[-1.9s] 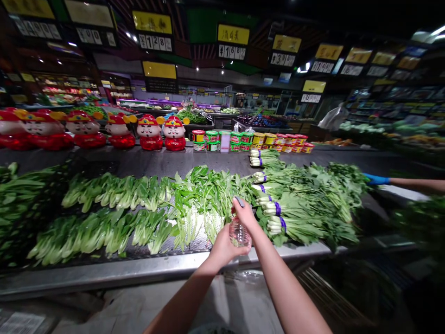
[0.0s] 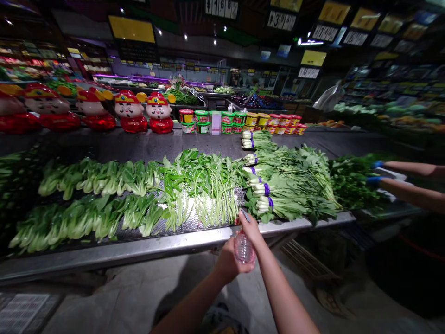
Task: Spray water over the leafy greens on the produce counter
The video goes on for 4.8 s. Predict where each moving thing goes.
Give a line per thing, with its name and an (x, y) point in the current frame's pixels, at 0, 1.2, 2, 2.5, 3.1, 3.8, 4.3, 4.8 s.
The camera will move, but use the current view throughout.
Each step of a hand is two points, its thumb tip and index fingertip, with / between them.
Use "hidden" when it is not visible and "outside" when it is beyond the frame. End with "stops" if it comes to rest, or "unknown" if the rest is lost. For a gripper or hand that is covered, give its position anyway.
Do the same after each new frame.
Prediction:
clear plastic spray bottle: (243, 243) (230, 233) (218, 206) (209, 200) (200, 203) (200, 217) (203, 228) (207, 239)
left hand: (253, 269)/(244, 241) (239, 256)/(231, 231) (229, 224)/(220, 204) (221, 216)/(211, 199) (212, 218)/(202, 200) (211, 235)/(202, 215) (213, 249)/(206, 224) (217, 263)/(209, 235)
right hand: (239, 211)/(237, 219) (224, 202)/(223, 209) (211, 178)/(211, 186) (201, 172)/(203, 182) (189, 174)/(192, 183) (189, 189)/(192, 196) (196, 199)/(197, 203) (200, 207)/(201, 213)

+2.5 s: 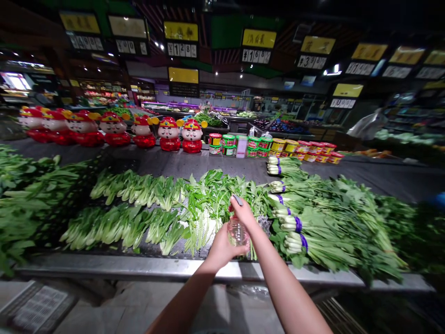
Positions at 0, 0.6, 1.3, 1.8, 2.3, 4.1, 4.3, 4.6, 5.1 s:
clear plastic spray bottle: (237, 228) (228, 230) (227, 247) (230, 259) (232, 274) (218, 280) (216, 280) (212, 259) (209, 237)
left hand: (250, 250)/(238, 226) (240, 249)/(230, 227) (239, 271)/(229, 244) (241, 289)/(233, 256) (244, 309)/(235, 270) unknown
right hand: (230, 197)/(230, 206) (219, 197)/(220, 207) (219, 213)/(220, 221) (224, 224)/(224, 228) (227, 234)/(226, 241) (213, 242)/(214, 250) (209, 241)/(211, 251) (206, 224)/(207, 232) (205, 203)/(206, 210)

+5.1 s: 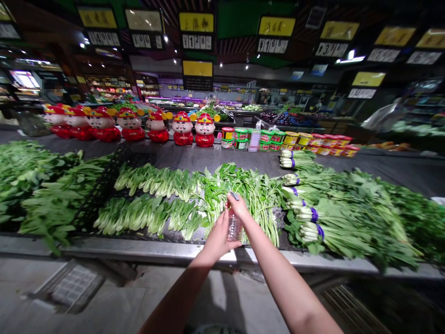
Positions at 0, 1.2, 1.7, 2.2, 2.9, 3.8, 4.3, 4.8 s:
clear plastic spray bottle: (234, 224) (224, 234) (221, 247) (214, 261) (213, 234) (210, 226) (193, 225) (184, 223)
left hand: (240, 244)/(229, 209) (230, 257)/(218, 218) (226, 274)/(216, 230) (217, 292)/(210, 244) (218, 256)/(206, 217) (217, 248)/(205, 212) (197, 247)/(189, 210) (188, 244)/(180, 209)
right hand: (228, 193)/(227, 199) (215, 201)/(216, 209) (214, 211)/(214, 219) (211, 224)/(211, 233) unknown

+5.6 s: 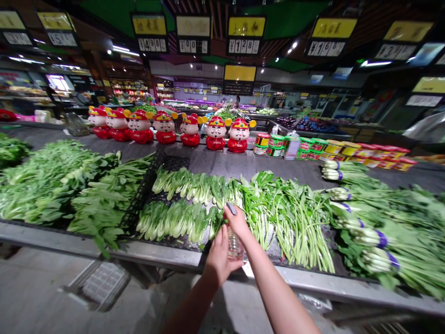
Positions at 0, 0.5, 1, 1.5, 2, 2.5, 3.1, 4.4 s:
clear plastic spray bottle: (234, 240) (228, 237) (222, 236) (214, 236) (204, 234) (194, 232) (185, 229) (167, 224)
left hand: (241, 263)/(225, 226) (234, 260)/(219, 224) (229, 258)/(213, 222) (220, 259)/(206, 222) (211, 255)/(197, 220) (201, 253)/(187, 219) (191, 250)/(178, 216) (175, 241)/(161, 212)
right hand: (224, 205)/(225, 213) (217, 204)/(217, 210) (210, 202)/(211, 210) (203, 202)/(205, 212) (192, 201)/(194, 207) (184, 199)/(186, 206) (176, 198)/(179, 206) (158, 194)/(161, 201)

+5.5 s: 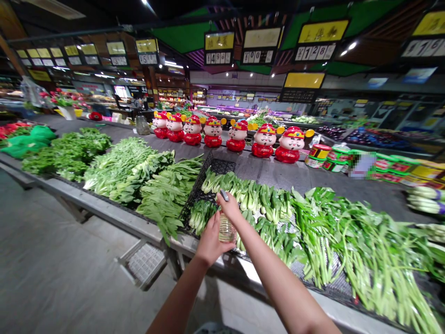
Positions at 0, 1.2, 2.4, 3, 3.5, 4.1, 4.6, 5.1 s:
clear plastic spray bottle: (227, 225) (222, 256) (244, 274) (258, 278) (268, 283) (275, 287) (279, 290) (287, 292)
left hand: (233, 245)/(220, 210) (231, 279)/(214, 239) (252, 302)/(235, 254) (267, 311)/(249, 258) (280, 317)/(260, 260) (282, 319)/(266, 263) (287, 323)/(270, 265) (294, 331)/(275, 267)
right hand: (218, 193)/(219, 200) (210, 220)/(212, 229) (232, 232)/(232, 242) (246, 235)/(246, 244) (257, 237)/(256, 246) (264, 239)/(263, 251) (268, 240)/(267, 254) (275, 246)/(274, 249)

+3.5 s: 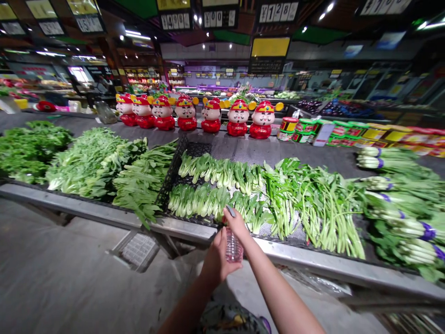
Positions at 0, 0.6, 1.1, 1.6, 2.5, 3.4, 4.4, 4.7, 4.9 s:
clear plastic spray bottle: (233, 243) (238, 245) (242, 247) (249, 247) (259, 260) (283, 259) (319, 282) (329, 287) (336, 291)
left hand: (241, 266)/(227, 226) (244, 267)/(231, 228) (248, 269)/(235, 229) (253, 273)/(240, 230) (257, 282)/(257, 245) (286, 273)/(277, 242) (317, 296)/(304, 259) (323, 302)/(312, 265) (333, 305)/(321, 268)
right hand: (224, 208)/(224, 216) (230, 209)/(230, 219) (234, 209)/(234, 221) (239, 213)/(240, 216) (255, 224)/(251, 226) (274, 220)/(268, 217) (297, 236)/(296, 248) (305, 242)/(300, 249) (309, 242)/(305, 251)

